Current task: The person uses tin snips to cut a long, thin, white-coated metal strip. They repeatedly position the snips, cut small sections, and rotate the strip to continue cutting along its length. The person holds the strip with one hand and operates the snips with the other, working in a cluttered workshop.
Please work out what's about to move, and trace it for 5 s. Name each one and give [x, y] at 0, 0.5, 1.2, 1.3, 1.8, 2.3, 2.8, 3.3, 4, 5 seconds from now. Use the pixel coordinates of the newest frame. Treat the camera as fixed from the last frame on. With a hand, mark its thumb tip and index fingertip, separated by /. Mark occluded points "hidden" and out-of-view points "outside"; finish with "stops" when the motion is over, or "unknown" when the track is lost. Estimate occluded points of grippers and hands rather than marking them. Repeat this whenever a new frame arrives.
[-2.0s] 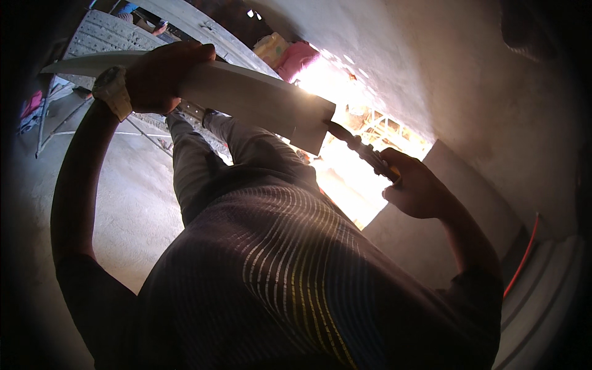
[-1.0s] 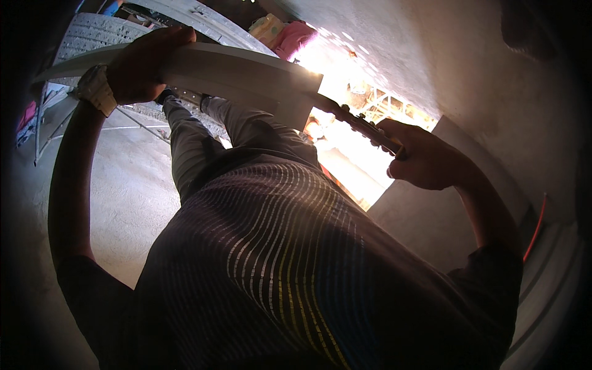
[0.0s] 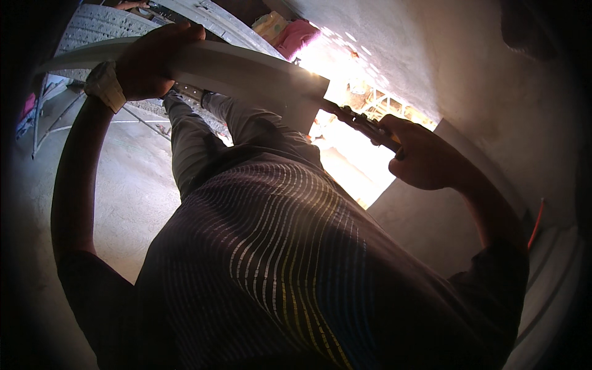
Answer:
yellow-handled tin snips: [363, 125] [364, 123] [362, 125] [361, 127] [359, 122] [355, 127] [358, 126] [359, 123] [357, 125] [356, 136]
left hand: [170, 69]/[202, 34] [175, 69]/[210, 30] [177, 66]/[207, 32] [176, 69]/[209, 33] [170, 65]/[205, 35] [166, 71]/[203, 38] [170, 72]/[208, 38] [172, 66]/[205, 37] [176, 74]/[206, 43] [176, 76]/[201, 49]
right hand: [398, 162]/[377, 139] [400, 164]/[377, 136] [395, 154]/[382, 137] [393, 156]/[379, 138] [391, 155]/[378, 135] [386, 156]/[377, 138] [384, 155]/[377, 136] [392, 152]/[381, 131] [393, 152]/[381, 131] [389, 167]/[369, 139]

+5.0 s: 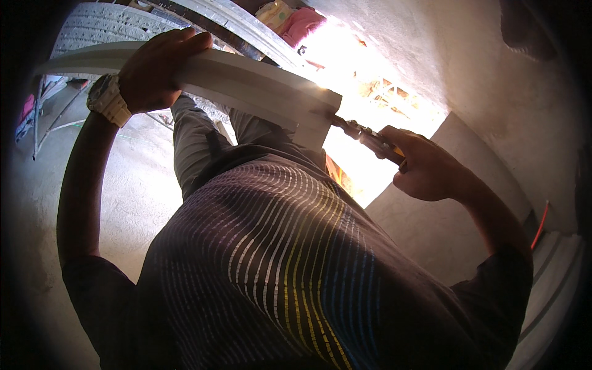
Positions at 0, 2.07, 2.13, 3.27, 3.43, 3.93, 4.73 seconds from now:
long white-coated metal strip: [216, 75] [216, 73] [216, 72] [203, 44] [204, 46] [192, 49] [206, 47]
yellow-handled tin snips: [367, 138] [367, 129] [368, 128] [390, 146] [385, 150] [397, 162] [416, 126]
left hand: [175, 74]/[201, 45] [175, 74]/[206, 39] [176, 73]/[206, 39] [171, 47]/[192, 11] [173, 52]/[195, 17] [178, 55]/[195, 17] [210, 50]/[224, 15]
right hand: [400, 172]/[381, 141] [404, 157]/[389, 135] [403, 157]/[388, 134] [421, 197]/[406, 165] [415, 202]/[399, 176] [414, 217]/[398, 180] [480, 183]/[478, 145]

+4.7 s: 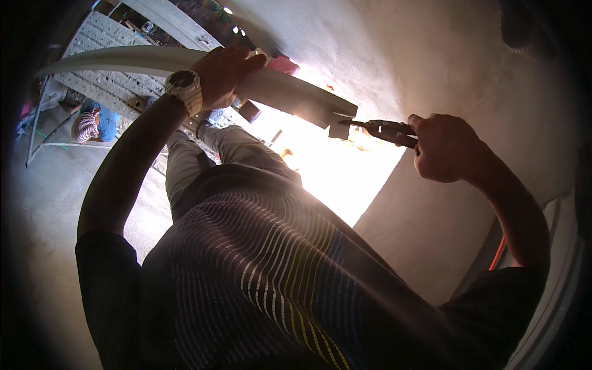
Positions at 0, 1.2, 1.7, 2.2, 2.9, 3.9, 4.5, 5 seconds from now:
long white-coated metal strip: [242, 81] [196, 70] [251, 25] outside hidden hidden hidden hidden
yellow-handled tin snips: [384, 130] [358, 114] [421, 76] [398, 110] [329, 203] [351, 155] [270, 303] [302, 318]
left hand: [242, 85]/[261, 60] [252, 93]/[278, 74] [242, 33]/[269, 8] [317, 12]/outside unknown
right hand: [430, 152]/[424, 134] [399, 103]/[400, 94] [472, 108]/[463, 78] [490, 161]/[507, 144] [355, 240]/[317, 227] [329, 271]/[301, 186] [316, 286]/[285, 290] [338, 311]/[292, 317]

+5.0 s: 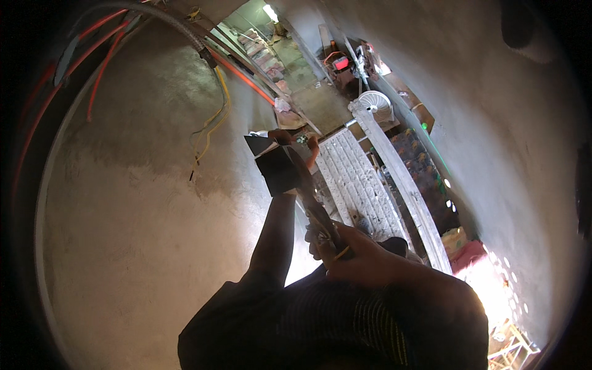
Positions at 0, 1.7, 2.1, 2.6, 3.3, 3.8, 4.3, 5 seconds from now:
long white-coated metal strip: [278, 148] [253, 184] [254, 184] [243, 191] [242, 194] [238, 195] [234, 191] [216, 203]
yellow-handled tin snips: [317, 213] [281, 262] [282, 259] [271, 264] [271, 262] [259, 262] [253, 263] [265, 299]
left hand: [299, 138]/[281, 142] [294, 160]/[270, 165] [294, 162]/[271, 164] [286, 169]/[259, 171] [280, 173]/[256, 177] [277, 171]/[252, 174] [266, 171]/[242, 175] [237, 181]/[217, 191]
right hand: [324, 271]/[312, 240] [304, 319]/[298, 291] [303, 309]/[300, 284] [294, 309]/[287, 285] [293, 306]/[282, 284] [282, 306]/[272, 289] [274, 303]/[267, 293] [304, 343]/[291, 325]

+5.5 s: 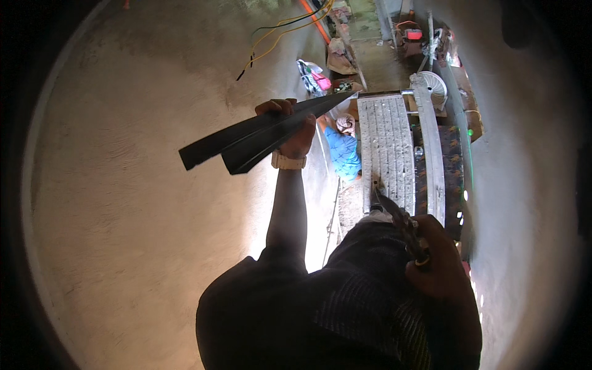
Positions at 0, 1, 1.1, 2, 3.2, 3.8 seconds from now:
long white-coated metal strip: [268, 129] [270, 126] [269, 126] [276, 113] [218, 171] [221, 157]
yellow-handled tin snips: [407, 229] [302, 163] [298, 170] [330, 159] [445, 211] [427, 158]
left hand: [312, 110]/[283, 108] [319, 115]/[284, 103] [317, 114]/[283, 104] [310, 103]/[282, 96] [238, 159]/[207, 159] [232, 158]/[203, 153]
right hand: [414, 262]/[409, 227] [362, 196]/[345, 149] [351, 209]/[341, 175] [347, 242]/[307, 212] [440, 211]/[437, 216] [423, 162]/[423, 167]

